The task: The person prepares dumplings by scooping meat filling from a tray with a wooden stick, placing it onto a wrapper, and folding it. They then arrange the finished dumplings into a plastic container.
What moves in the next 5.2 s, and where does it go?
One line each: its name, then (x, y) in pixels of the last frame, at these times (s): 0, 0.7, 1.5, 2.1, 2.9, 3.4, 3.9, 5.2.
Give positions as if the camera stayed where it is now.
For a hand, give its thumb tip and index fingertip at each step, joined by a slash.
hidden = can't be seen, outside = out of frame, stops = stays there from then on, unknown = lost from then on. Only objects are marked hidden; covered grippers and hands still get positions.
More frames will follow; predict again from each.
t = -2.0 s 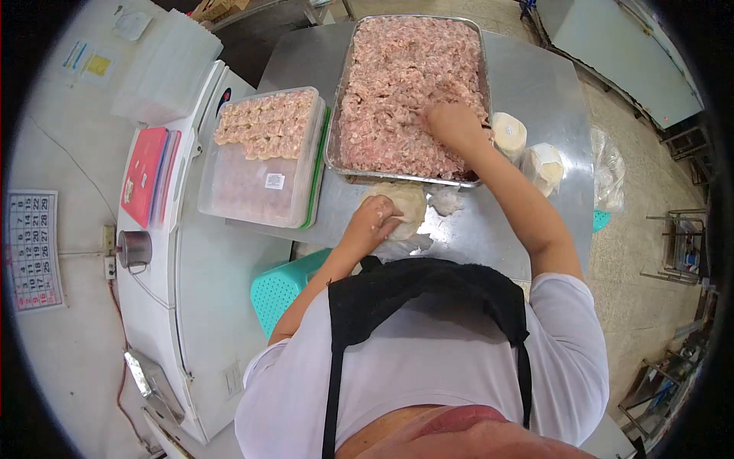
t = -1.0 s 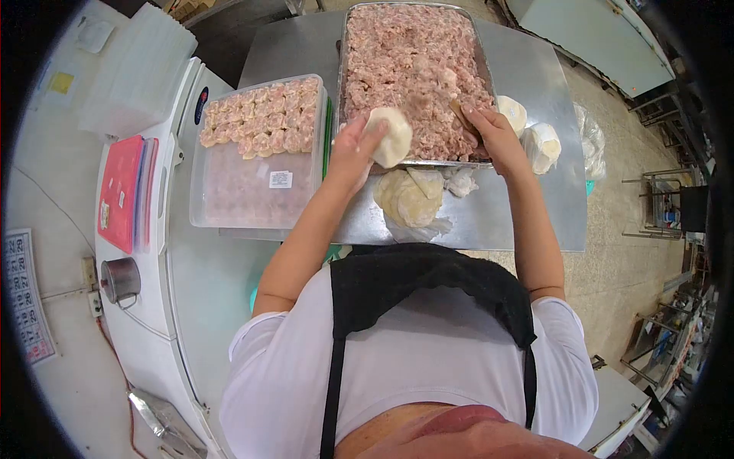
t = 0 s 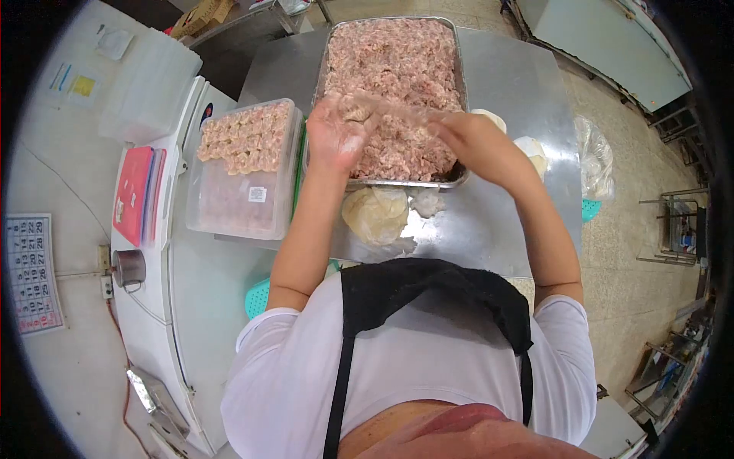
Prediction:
flat wooden filling stick: (404, 111) (406, 108) (348, 128) (256, 173) (256, 166) (381, 186) (407, 131) (400, 136)
round dumpling wrapper: (354, 111) (363, 115) (336, 123) (242, 160) (194, 171) (216, 172) (222, 166) (222, 166)
left hand: (324, 93)/(351, 85) (381, 126)/(370, 107) (346, 137)/(342, 115) (239, 187)/(247, 154) (197, 191)/(195, 164) (215, 174)/(199, 149) (224, 175)/(216, 150) (291, 147)/(303, 137)
right hand: (431, 128)/(431, 118) (443, 117)/(439, 104) (382, 153)/(378, 131) (269, 190)/(279, 173) (261, 184)/(272, 167) (382, 211)/(386, 204) (424, 132)/(447, 141) (405, 136)/(417, 151)

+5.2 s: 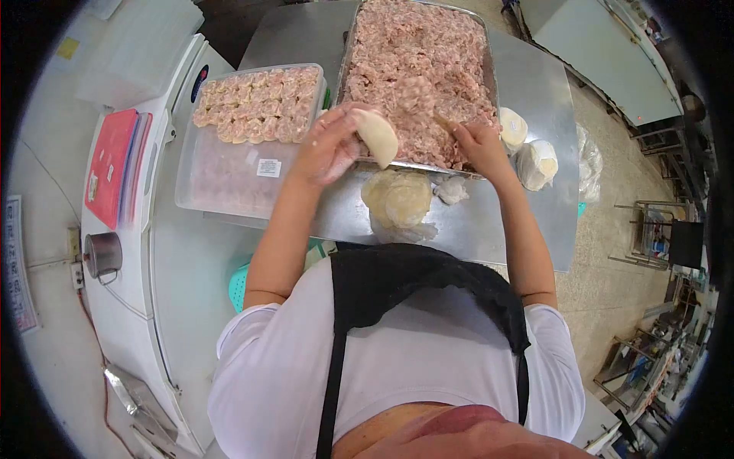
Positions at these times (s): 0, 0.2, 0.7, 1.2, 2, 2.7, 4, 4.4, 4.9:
flat wooden filling stick: (444, 123) (459, 113) (454, 102) (423, 142) (426, 112) (472, 121) (453, 128) (445, 148) (453, 221)
round dumpling wrapper: (377, 137) (344, 127) (348, 119) (343, 123) (381, 107) (431, 110) (406, 128) (336, 138) (207, 132)
left hand: (353, 115)/(369, 106) (348, 127)/(348, 116) (336, 106)/(338, 101) (323, 100)/(343, 97) (331, 63)/(378, 63) (454, 134)/(459, 99) (428, 154)/(417, 122) (355, 162)/(345, 127) (209, 137)/(193, 113)
right hand: (452, 124)/(457, 140) (465, 115)/(469, 133) (474, 107)/(488, 117) (430, 140)/(436, 151) (460, 130)/(459, 117) (505, 139)/(492, 126) (485, 145)/(480, 130) (464, 175)/(462, 159) (450, 244)/(448, 228)

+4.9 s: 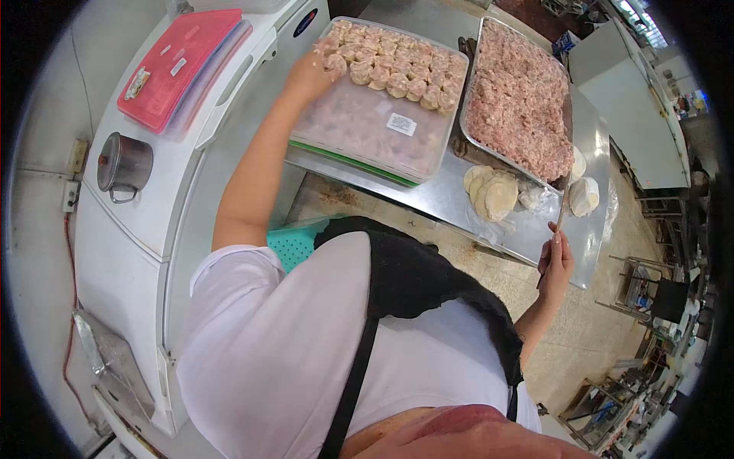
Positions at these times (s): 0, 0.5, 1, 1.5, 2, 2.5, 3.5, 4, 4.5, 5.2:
flat wooden filling stick: (560, 216) (560, 193) (570, 145) (554, 152) (538, 128) (548, 124) (542, 135) (562, 136) (586, 131) (572, 139)
round dumpling wrapper: hidden hidden hidden (517, 192) (514, 162) (506, 103) (527, 112) (536, 118) (556, 110) (555, 130)
left hand: (342, 68)/(330, 38) (346, 71)/(347, 32) (392, 85)/(390, 50) (513, 211)/(524, 200) (511, 152)/(511, 149) (501, 82)/(506, 83) (510, 81)/(527, 89) (537, 77)/(540, 88) (562, 122)/(558, 83) (558, 145)/(557, 122)
right hand: (557, 231)/(551, 221) (556, 211)/(553, 200) (585, 157)/(587, 165) (570, 166)/(568, 167) (550, 144)/(547, 144) (557, 136)/(547, 140) (558, 150)/(549, 151) (578, 161)/(576, 156) (602, 151)/(590, 156) (585, 157)/(576, 145)

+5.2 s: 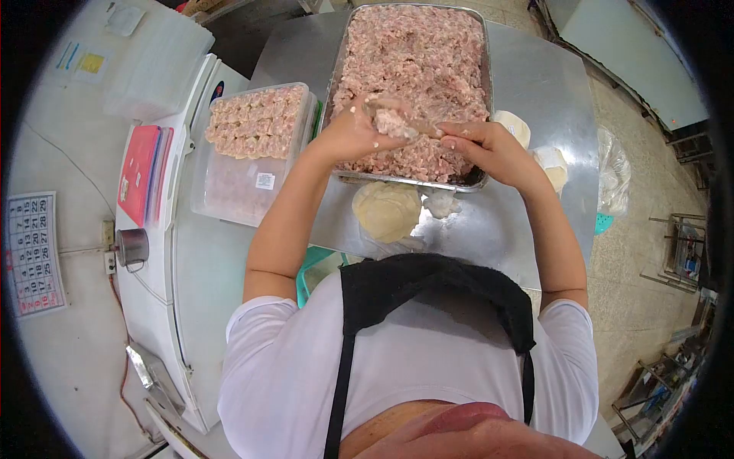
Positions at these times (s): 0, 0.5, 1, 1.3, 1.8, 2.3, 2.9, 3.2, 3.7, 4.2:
flat wooden filling stick: (417, 124) (407, 120) (406, 133) (413, 112) (391, 130) (384, 135) (267, 157) (317, 132) (323, 166) (325, 176)
round dumpling wrapper: (392, 123) (383, 120) (382, 125) (374, 114) (369, 124) (356, 135) (262, 149) (194, 162) (206, 145) (204, 149)
left hand: (401, 141)/(401, 107) (397, 136)/(380, 112) (399, 145)/(391, 110) (398, 138)/(386, 111) (387, 139)/(377, 101) (378, 152)/(371, 126) (272, 167)/(268, 130) (202, 176)/(198, 149) (210, 148)/(201, 129) (200, 152)/(197, 138)
right hand: (447, 140)/(439, 125) (451, 134)/(449, 129) (451, 143)/(445, 130) (458, 125)/(456, 108) (440, 144)/(437, 126) (432, 142)/(433, 123) (296, 176)/(303, 154) (330, 169)/(341, 155) (324, 198)/(333, 184) (324, 212)/(333, 199)

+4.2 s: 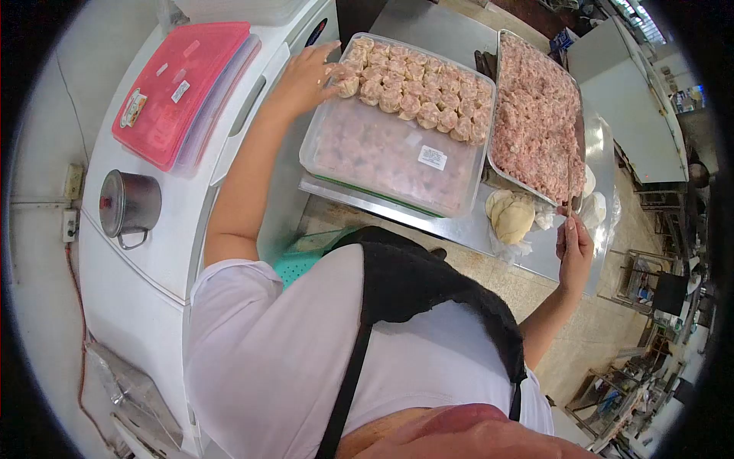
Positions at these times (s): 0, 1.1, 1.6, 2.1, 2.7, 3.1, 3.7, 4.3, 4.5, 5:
flat wooden filling stick: (570, 189) (610, 201) (586, 158) (569, 161) (554, 119) (573, 151) (534, 116) (575, 117) (560, 122) (562, 158)
left hand: (335, 84)/(340, 65) (384, 100)/(392, 71) (546, 159)/(547, 131) (531, 142)/(522, 116) (547, 147)/(530, 116) (545, 148)/(528, 113) (545, 147)/(524, 111) (550, 159)/(533, 119) (546, 159)/(531, 120) (545, 151)/(530, 118)
right hand: (570, 216)/(560, 206) (610, 228)/(600, 220) (600, 168)/(598, 171) (580, 170)/(582, 171) (563, 129)/(560, 130) (586, 153)/(585, 152) (544, 118)/(547, 121) (590, 121)/(590, 122) (569, 124)/(567, 125) (565, 163)/(567, 168)

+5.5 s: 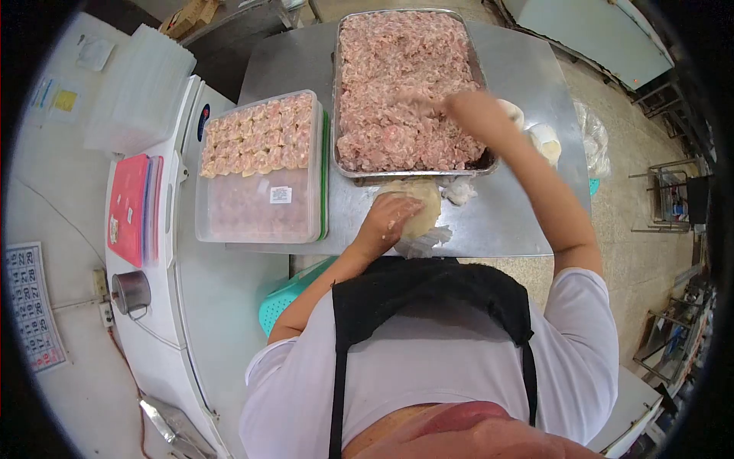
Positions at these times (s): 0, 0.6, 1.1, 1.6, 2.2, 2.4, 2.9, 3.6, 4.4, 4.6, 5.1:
flat wooden filling stick: (427, 103) (479, 83) (499, 115) (498, 150) (480, 106) (479, 77) (475, 89) (485, 107) (462, 55) (458, 61) (454, 86)
left hand: (407, 211)/(419, 205) (365, 130)/(347, 104) (364, 128)/(344, 104) (366, 125)/(344, 102) (362, 126)/(342, 105) (365, 127)/(343, 105) (371, 131)/(343, 108) (370, 128)/(344, 108) (360, 127)/(343, 107) (367, 126)/(343, 106) (360, 126)/(342, 107)
right hand: (466, 103)/(468, 104) (492, 82)/(495, 85) (508, 115)/(519, 122) (502, 157)/(510, 168) (518, 117)/(519, 117) (496, 70)/(505, 73) (474, 87)/(487, 92) (492, 106)/(495, 108) (467, 52)/(474, 55) (462, 55)/(470, 57) (452, 84)/(463, 85)

